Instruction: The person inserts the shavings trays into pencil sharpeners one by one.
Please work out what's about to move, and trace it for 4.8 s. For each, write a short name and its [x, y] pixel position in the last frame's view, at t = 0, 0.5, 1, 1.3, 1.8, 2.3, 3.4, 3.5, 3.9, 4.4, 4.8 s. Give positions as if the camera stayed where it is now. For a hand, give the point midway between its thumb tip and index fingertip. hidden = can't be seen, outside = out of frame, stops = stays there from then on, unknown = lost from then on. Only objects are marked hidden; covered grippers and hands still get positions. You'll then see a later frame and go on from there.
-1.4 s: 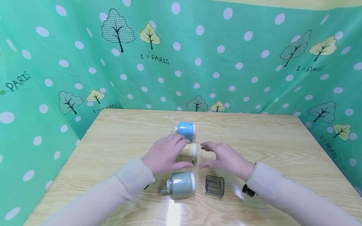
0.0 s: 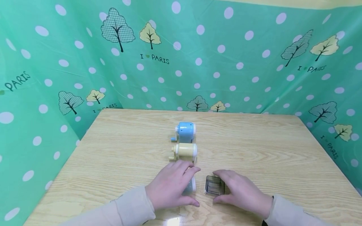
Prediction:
dark transparent shavings tray: [215, 185] [215, 185] [215, 185] [215, 185] [215, 185] [215, 186] [215, 186] [213, 186] [210, 186] [207, 187] [205, 188]
left hand: [197, 188] [197, 189] [196, 189] [195, 190] [191, 187] [191, 189] stops
right hand: [212, 188] [214, 191] [214, 192] [214, 192] [214, 192] [214, 191] [213, 191] [212, 191] [208, 191] [205, 192] [203, 192]

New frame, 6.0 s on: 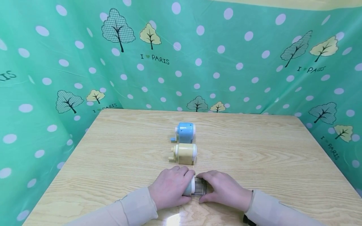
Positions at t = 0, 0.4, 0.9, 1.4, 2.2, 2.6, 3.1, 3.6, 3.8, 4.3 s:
left hand: [189, 189] [189, 189] [190, 190] [189, 190] [190, 189] [191, 189] [188, 185] [183, 187] stops

